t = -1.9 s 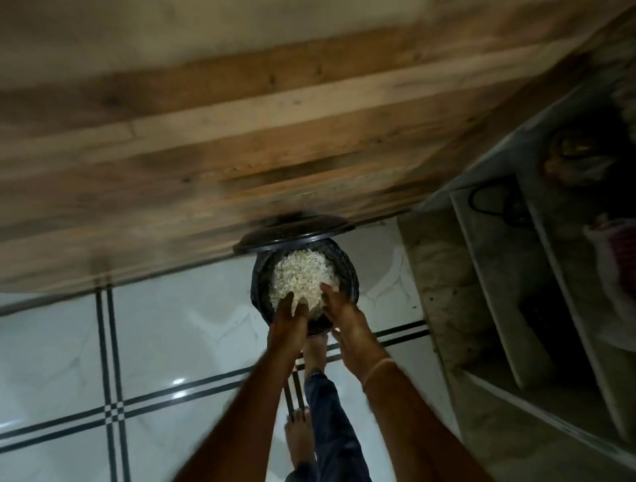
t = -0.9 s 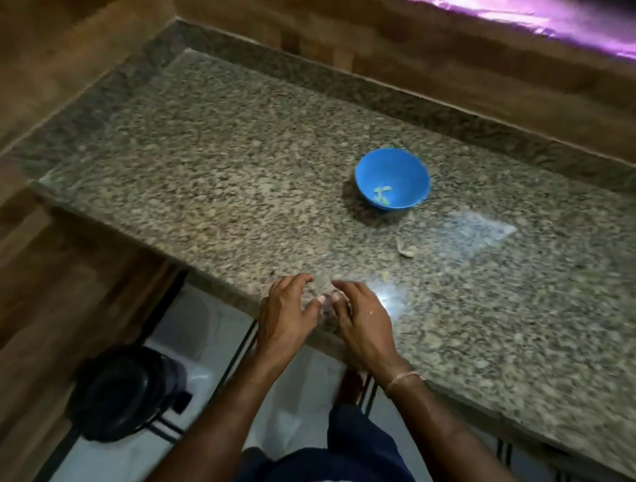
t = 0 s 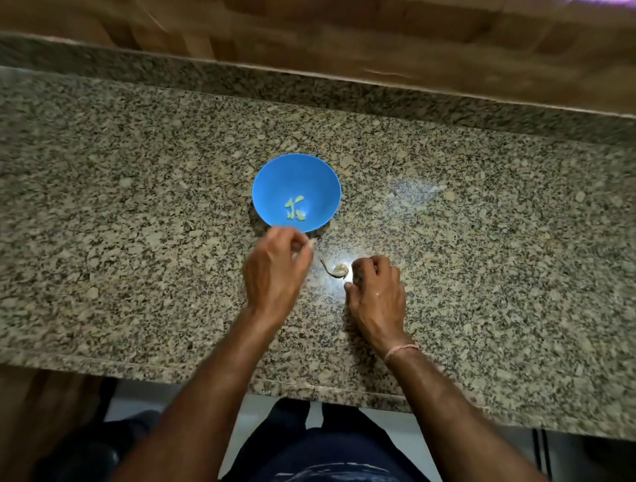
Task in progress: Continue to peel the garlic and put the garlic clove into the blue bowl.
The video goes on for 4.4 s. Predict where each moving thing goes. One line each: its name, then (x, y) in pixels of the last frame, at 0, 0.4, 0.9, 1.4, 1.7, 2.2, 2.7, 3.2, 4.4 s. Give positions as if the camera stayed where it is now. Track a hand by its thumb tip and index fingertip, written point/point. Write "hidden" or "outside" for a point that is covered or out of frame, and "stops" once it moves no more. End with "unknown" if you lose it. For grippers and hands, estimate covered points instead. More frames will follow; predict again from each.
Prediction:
partial garlic bulb with stem: (339, 270) (339, 270) (349, 270) (358, 275) (369, 276) (376, 281) (374, 288) (368, 292) (338, 275)
curved peeled garlic clove: (311, 242) (306, 212) stops
left hand: (307, 242)/(303, 241) (331, 241)/(330, 231) (348, 273)/(353, 259) (364, 280)/(361, 262) (374, 281)/(369, 262) (374, 285)/(374, 265) (378, 295)/(376, 278) (384, 298)/(373, 281) (355, 311)/(344, 291)
right hand: (349, 286)/(358, 267) (354, 284)/(359, 267) (366, 274)/(364, 261) (370, 278)/(373, 273) (381, 277)/(384, 275) (386, 283)/(388, 280) (379, 289)/(386, 286) (371, 294)/(376, 291) (372, 316)/(373, 316)

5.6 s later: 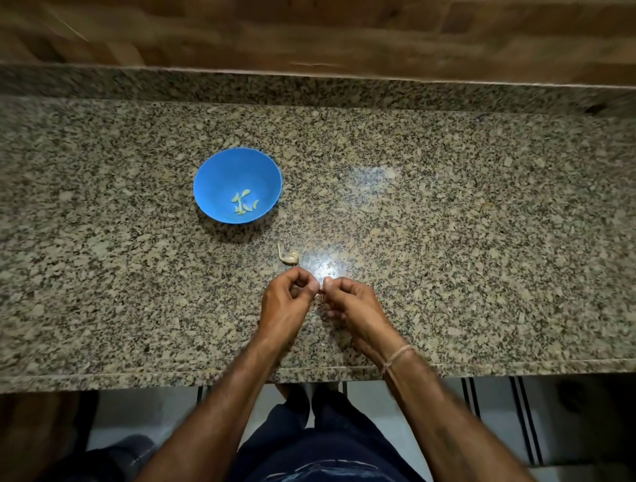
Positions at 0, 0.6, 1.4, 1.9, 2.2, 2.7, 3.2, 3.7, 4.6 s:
small slender garlic clove: (321, 288) (331, 279) (327, 277) (327, 278) (326, 278) (324, 285) hidden hidden (306, 286)
left hand: (317, 280)/(316, 285) (325, 271)/(330, 270) (322, 272)/(325, 282) (321, 276)/(330, 285) (319, 278)/(329, 285) (316, 274)/(323, 270) (310, 283)/(313, 295) (305, 281)/(313, 302) (299, 275)/(305, 292)
right hand: (323, 282)/(320, 294) (337, 271)/(336, 288) (332, 273)/(334, 287) (331, 273)/(336, 290) (331, 275)/(333, 291) (326, 280)/(324, 296) (315, 276)/(323, 292) (310, 279)/(312, 300) (312, 286)/(310, 298)

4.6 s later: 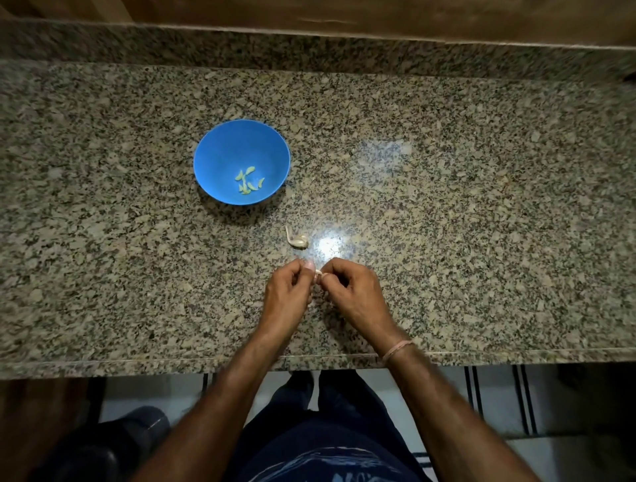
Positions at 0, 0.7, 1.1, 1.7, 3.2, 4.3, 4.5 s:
left hand: (310, 260)/(315, 278) (318, 271)/(318, 277) (311, 273)/(323, 279) (315, 272)/(317, 268) (315, 274)/(317, 270) stops
right hand: (323, 272)/(321, 285) (328, 278)/(324, 284) (326, 279)/(327, 282) (333, 271)/(331, 279) (329, 277)/(328, 279) (333, 278)/(335, 283) (335, 275)/(336, 281)

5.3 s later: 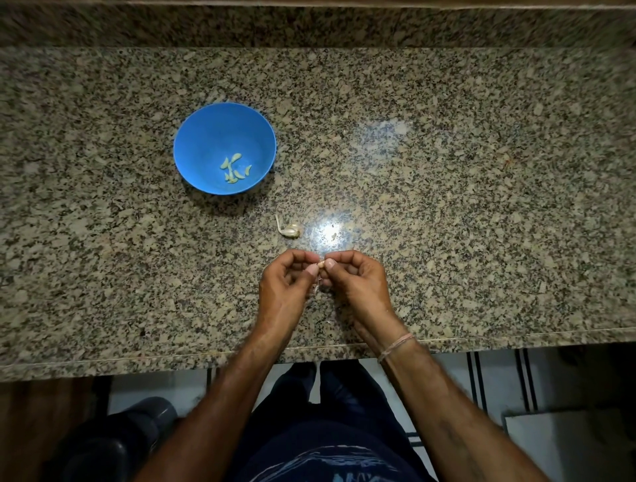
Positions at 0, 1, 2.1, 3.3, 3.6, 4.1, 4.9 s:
left hand: (314, 265)/(316, 260) (311, 262)/(313, 259) (310, 258)/(310, 269) (318, 264)/(327, 281) (320, 252)/(322, 265) (315, 258)/(329, 268) (326, 261)/(327, 256)
right hand: (327, 265)/(327, 261) (319, 262)/(322, 261) (318, 262)/(322, 271) (324, 260)/(332, 274) (323, 254)/(329, 276) (328, 264)/(326, 264) (336, 254)/(335, 267)

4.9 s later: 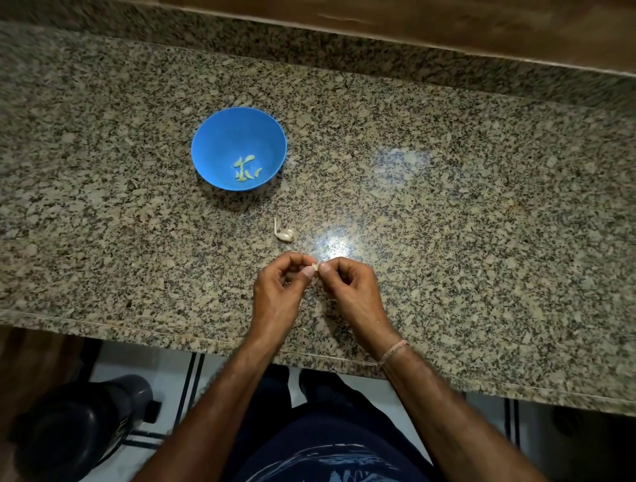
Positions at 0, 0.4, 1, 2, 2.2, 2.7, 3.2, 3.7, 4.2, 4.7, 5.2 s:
small slender garlic clove: (315, 266) (313, 270) stops
left hand: (310, 268)/(312, 264) (308, 271)/(310, 266) (305, 273)/(306, 267) (309, 268)/(307, 264) (304, 267)/(305, 262) (307, 270)/(308, 261) (309, 272)/(307, 265) (308, 275)/(307, 268) (303, 269)/(304, 265) (298, 272)/(302, 266) (305, 267)/(305, 266)
right hand: (321, 264)/(318, 276) (315, 274)/(315, 263) (323, 266)/(321, 272) (317, 270)/(315, 262) (315, 272)/(317, 263) (314, 271)/(319, 265) (313, 272)/(316, 269) (313, 270)/(320, 278) (313, 267)/(317, 277) (327, 267)/(321, 259) (317, 276)/(316, 274)

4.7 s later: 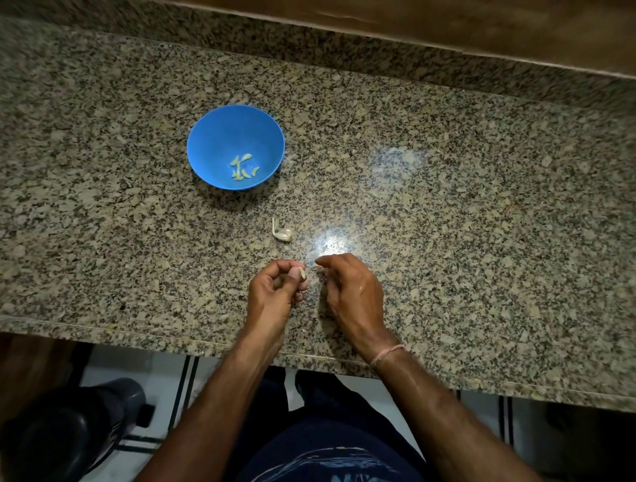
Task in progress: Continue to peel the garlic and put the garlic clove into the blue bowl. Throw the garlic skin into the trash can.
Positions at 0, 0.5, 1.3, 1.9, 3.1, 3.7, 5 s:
small slender garlic clove: (303, 273) (308, 273) (315, 267) (318, 269) (292, 270) (251, 262) (251, 262)
papery garlic skin scraps: (319, 266) hidden hidden hidden (316, 271) (349, 276) (274, 290)
left hand: (297, 272)/(301, 267) (304, 267)/(304, 266) (301, 266)/(306, 272) (313, 269)/(313, 265) (289, 273)/(294, 261) (248, 274)/(242, 254) (266, 287)/(270, 284)
right hand: (327, 267)/(320, 259) (316, 277)/(316, 274) (320, 272)/(317, 273) (328, 271)/(321, 273) (321, 264)/(318, 272) (361, 293)/(368, 259) (312, 271)/(305, 250)

